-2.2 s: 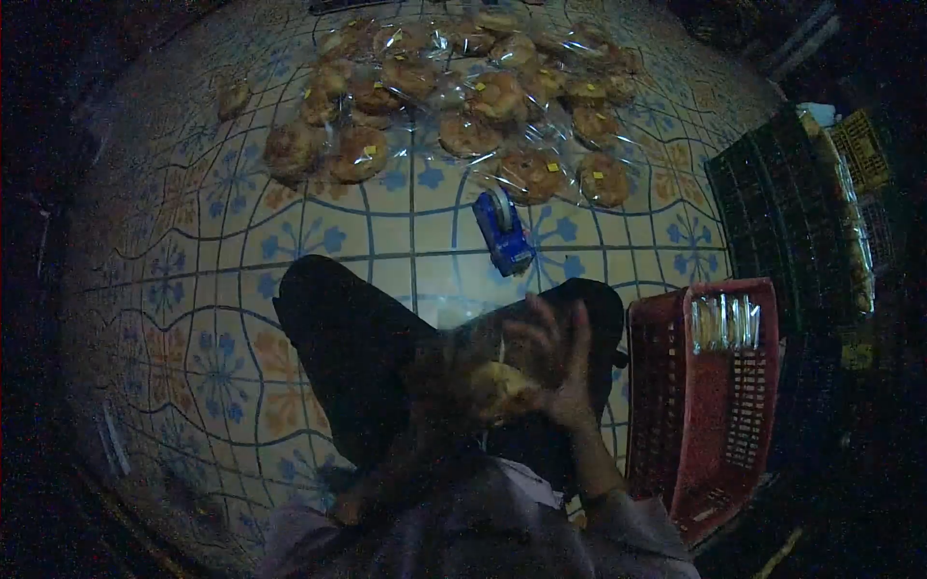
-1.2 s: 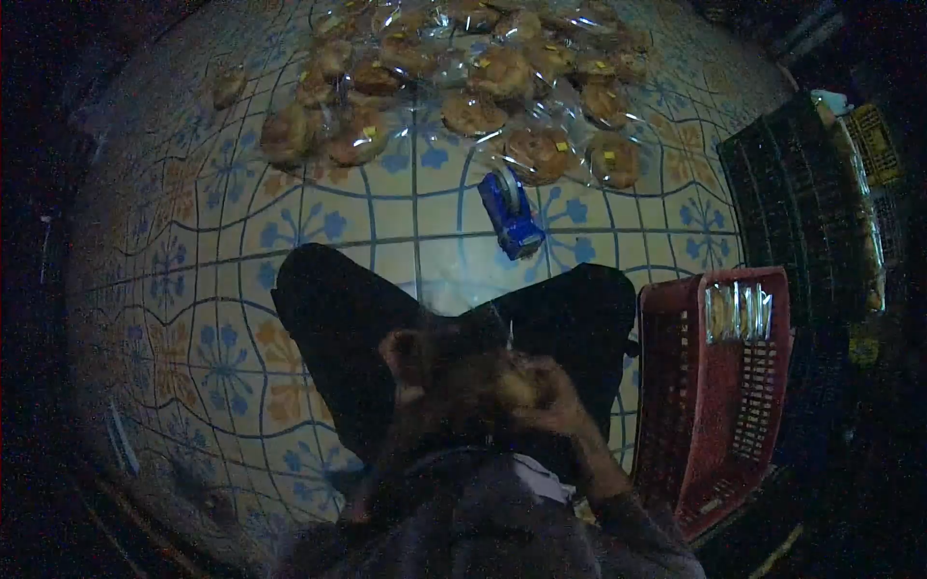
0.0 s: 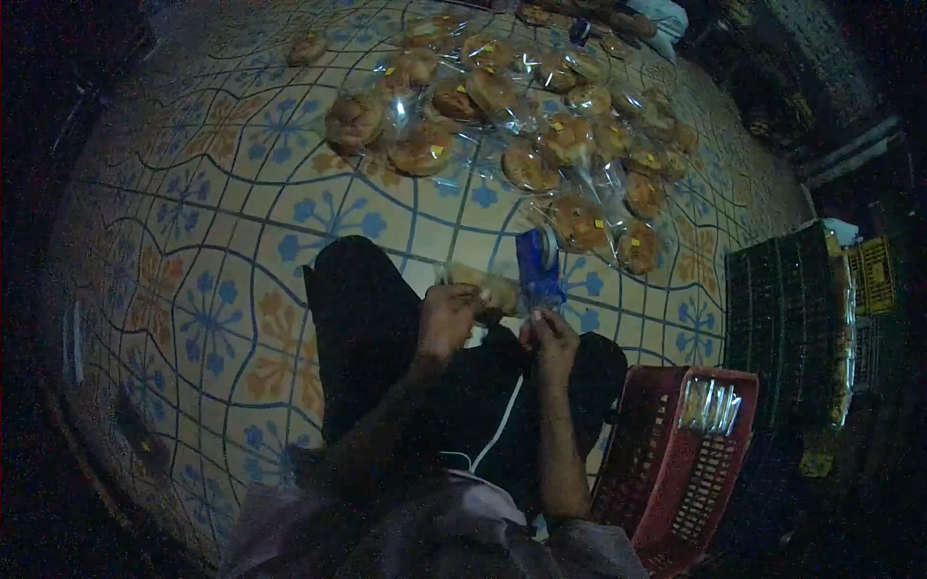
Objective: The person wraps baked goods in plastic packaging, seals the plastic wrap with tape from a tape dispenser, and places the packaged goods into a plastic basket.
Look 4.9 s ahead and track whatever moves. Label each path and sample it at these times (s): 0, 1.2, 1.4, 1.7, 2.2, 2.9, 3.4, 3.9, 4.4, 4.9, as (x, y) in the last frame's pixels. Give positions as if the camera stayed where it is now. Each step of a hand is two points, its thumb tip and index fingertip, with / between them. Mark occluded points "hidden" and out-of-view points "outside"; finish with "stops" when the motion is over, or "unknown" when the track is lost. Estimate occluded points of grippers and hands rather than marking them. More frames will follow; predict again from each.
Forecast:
round bun in clear plastic bag: (482, 289) (501, 304) (506, 305) (502, 312) (502, 326) (511, 329) (512, 329) (507, 322) (503, 321) (718, 411)
blue tape dispenser: (540, 269) (540, 269) (540, 269) (540, 269) (536, 241) (536, 257) stops
left hand: (484, 295)/(479, 295) (505, 297)/(498, 296) (503, 291)/(493, 291) (486, 281)/(479, 281) (493, 297)/(489, 295) (497, 302)/(494, 297) (496, 298)/(493, 293) (492, 298)/(490, 298) (492, 296)/(492, 298) (435, 263)/(443, 245)
right hand: (532, 310)/(528, 311) (545, 315)/(542, 314) (543, 315)/(542, 316) (556, 300)/(567, 296) (545, 252)/(545, 253) (563, 265)/(569, 268) (557, 302)/(576, 284) (529, 308)/(543, 288) (510, 315)/(531, 290) (711, 435)/(753, 410)

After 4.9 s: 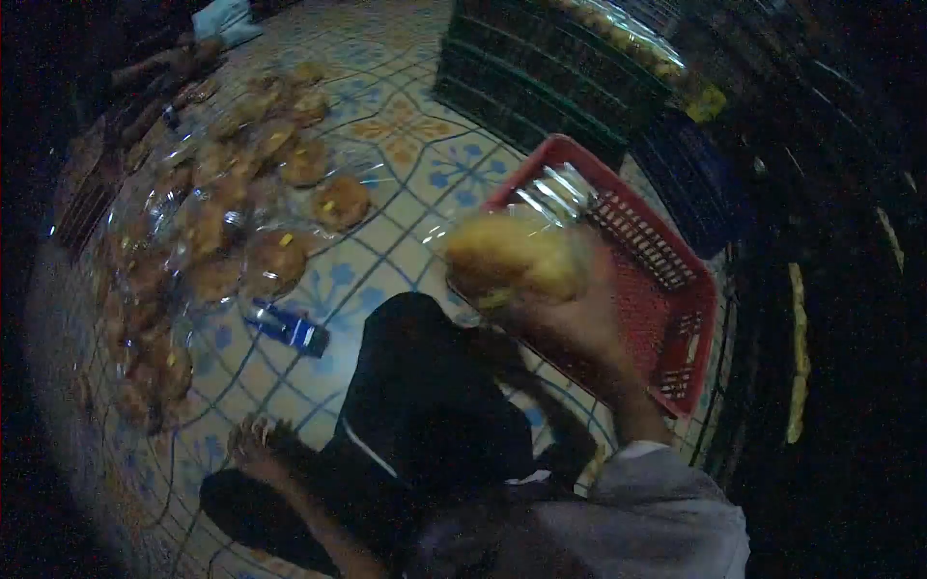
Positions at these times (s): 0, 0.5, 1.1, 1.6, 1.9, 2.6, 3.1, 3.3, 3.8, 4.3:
round bun in clear plastic bag: (510, 261) (564, 279) (572, 281) (579, 282) (579, 282) (579, 282) (579, 282) (579, 282) (579, 282) hidden
round bun in clear plastic bag: (274, 262) (274, 262) (280, 252) (249, 320) (275, 425) (315, 536) (383, 479) (390, 479) (277, 484) (270, 428)
left hand: (246, 434)/(238, 414) (275, 404)/(272, 400) (283, 393)/(280, 393) (291, 379)/(255, 368) (315, 438)/(282, 382) (377, 490)/(289, 433) (361, 455)/(323, 444) (358, 455)/(325, 443) (254, 469)/(216, 449) (262, 428)/(268, 426)
right hand: (507, 316)/(522, 238) (573, 270)/(557, 268) (296, 238)/(300, 243) (296, 321)/(315, 303) (337, 383)/(328, 291) (331, 492)/(292, 482) (384, 457)/(373, 415) (395, 451)/(382, 427) (299, 395)/(287, 375) (301, 385)/(307, 388)

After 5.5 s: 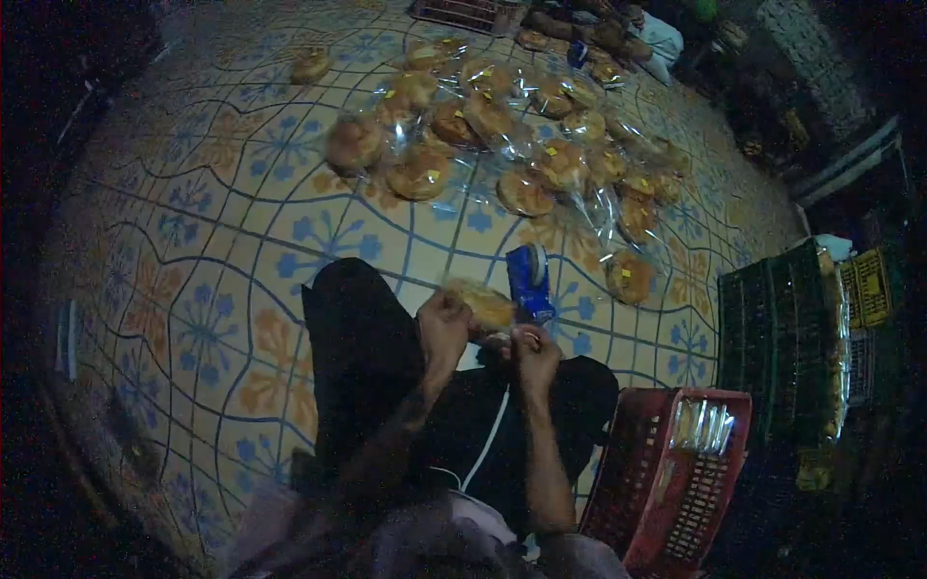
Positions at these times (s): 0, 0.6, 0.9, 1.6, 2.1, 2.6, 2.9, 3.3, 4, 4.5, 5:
round bun in clear plastic bag: (479, 305) (493, 313) (494, 313) (498, 319) (484, 310) (480, 300) (473, 297) (593, 338) (672, 459) (672, 469) (672, 469)
round bun in clear plastic bag: (627, 276) (627, 276) (627, 276) (627, 276) (627, 276) (627, 276) (627, 276) (627, 276) (627, 276) (627, 270) (561, 310)
left hand: (468, 298)/(464, 298) (476, 304)/(469, 295) (480, 307)/(470, 292) (479, 304)/(473, 298) (475, 293)/(466, 297) (472, 292)/(467, 299) (468, 294)/(463, 296) (421, 266)/(432, 264) (483, 302)/(480, 296) (482, 308)/(481, 305) (509, 275)/(532, 293)
right hand: (525, 325)/(521, 325) (549, 293)/(552, 297) (546, 322)/(545, 327) (557, 332)/(573, 315) (512, 313)/(548, 287) (488, 308)/(494, 298) (495, 306)/(509, 275) (602, 374)/(630, 344) (674, 465)/(681, 455) (602, 293)/(623, 269) (602, 348)/(595, 341)

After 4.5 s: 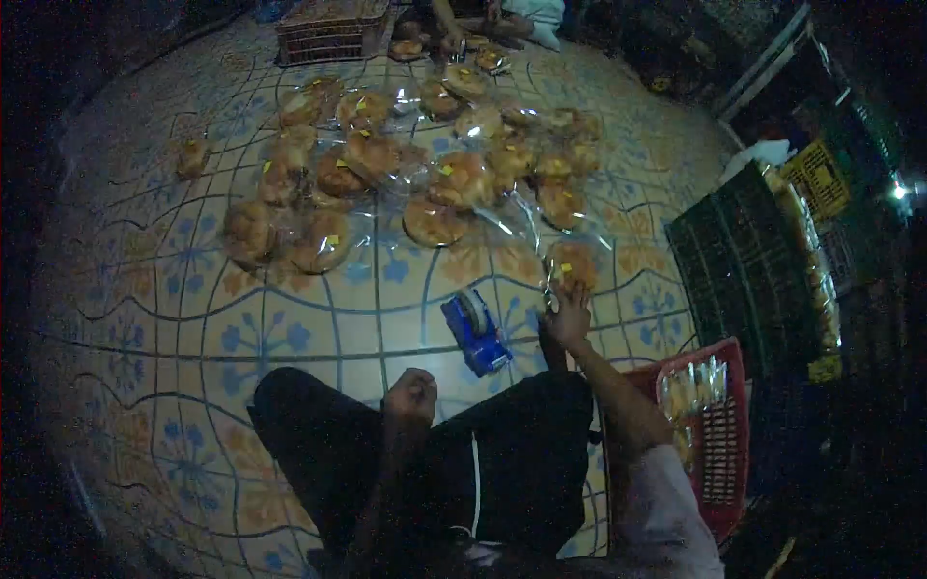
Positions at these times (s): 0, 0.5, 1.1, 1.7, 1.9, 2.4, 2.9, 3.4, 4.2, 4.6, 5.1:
round bun in clear plastic bag: (571, 269) (509, 359) (509, 487) (490, 491) (494, 501) (496, 467) (411, 376) (422, 377) (431, 365) (429, 367) (450, 383)
blue tape dispenser: (475, 331) (475, 331) (475, 331) (475, 331) (475, 331) (475, 331) (475, 331) (475, 331) (475, 331) (475, 331) (469, 312)
left hand: (428, 379)/(426, 375) (436, 359)/(469, 361) (520, 517)/(506, 452) (478, 484)/(445, 443) (482, 492)/(458, 461) (476, 483)/(465, 457) (403, 391)/(403, 396) (425, 400)/(423, 397) (413, 378)/(409, 381) (406, 377)/(406, 381) (416, 371)/(407, 367)
right hand: (551, 308)/(565, 276) (561, 405)/(552, 397) (589, 500)/(582, 462) (520, 485)/(540, 432) (519, 494)/(533, 453) (557, 435)/(585, 370) (470, 392)/(467, 393) (473, 396)/(471, 390) (469, 380)/(470, 378) (470, 378)/(472, 377) (477, 342)/(489, 320)

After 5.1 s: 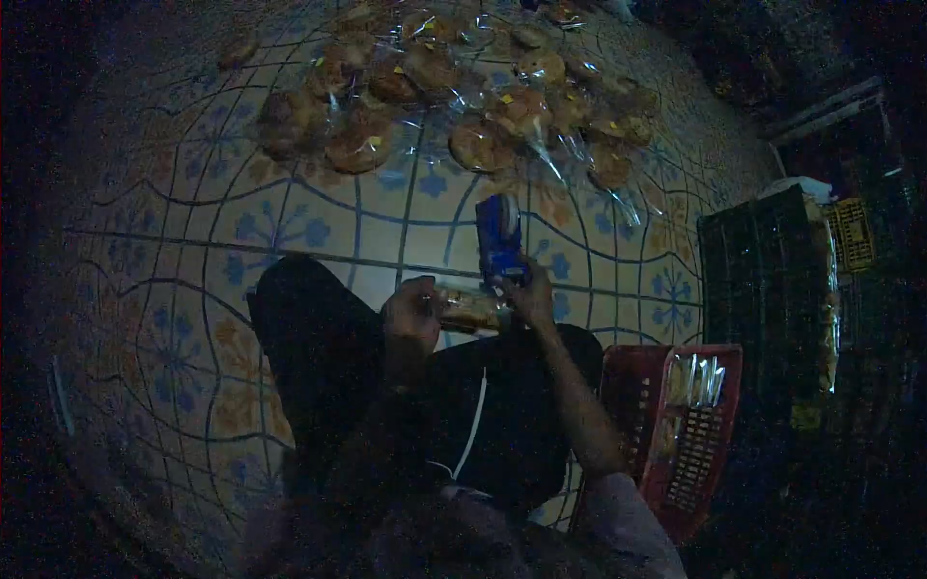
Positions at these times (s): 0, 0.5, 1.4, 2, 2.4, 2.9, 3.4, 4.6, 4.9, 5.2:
round bun in clear plastic bag: (468, 310) (476, 325) (468, 324) (466, 317) (598, 361) (683, 424) hidden hidden hidden hidden
round bun in clear plastic bag: (359, 142) (359, 142) (359, 142) (359, 142) (359, 142) (359, 142) (359, 142) (537, 332) (557, 396) (587, 433)
left hand: (440, 287)/(430, 282) (454, 301)/(445, 300) (451, 300)/(445, 306) (449, 302)/(442, 305) (400, 290)/(405, 275) (407, 270)/(411, 266) (456, 283)/(461, 287) (539, 363)/(508, 274) (544, 420)/(532, 356) (548, 434)/(545, 352)
right hand: (503, 274)/(519, 255) (518, 284)/(517, 284) (495, 312)/(520, 287) (474, 313)/(493, 278) (602, 391)/(632, 361) (682, 423)/(697, 413) (575, 277)/(570, 268) (558, 354)/(623, 260) (654, 386)/(724, 274) (673, 418)/(676, 396)

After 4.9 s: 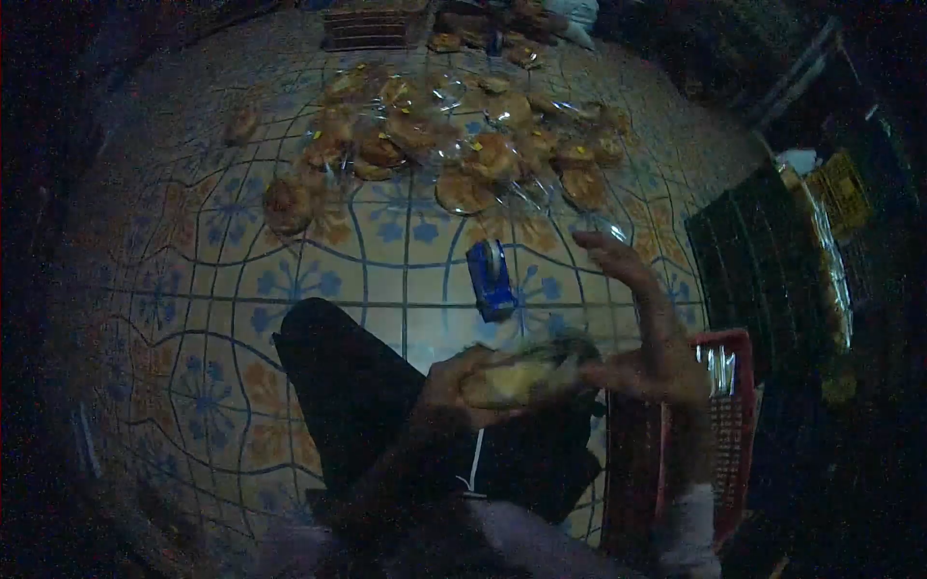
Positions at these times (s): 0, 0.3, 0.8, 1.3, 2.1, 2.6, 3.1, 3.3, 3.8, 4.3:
round bun in clear plastic bag: (516, 379) (530, 398) (483, 432) (488, 388) (429, 312) (431, 315) (429, 313) (445, 314) (445, 317) (453, 314)
left hand: (517, 408)/(502, 356) (523, 422)/(507, 347) (481, 424)/(467, 382) (474, 358)/(462, 313) (422, 317)/(422, 318) (429, 318)/(422, 314) (425, 313)/(420, 320) (443, 321)/(432, 325) (435, 322)/(428, 326) (432, 310)/(421, 317)
right hand: (577, 347)/(620, 239) (612, 378)/(601, 354) (499, 425)/(527, 388) (534, 341)/(564, 296) (480, 329)/(480, 324) (479, 328)/(478, 326) (474, 325)/(476, 323) (484, 322)/(484, 321) (496, 309)/(498, 311) (512, 312)/(515, 311)

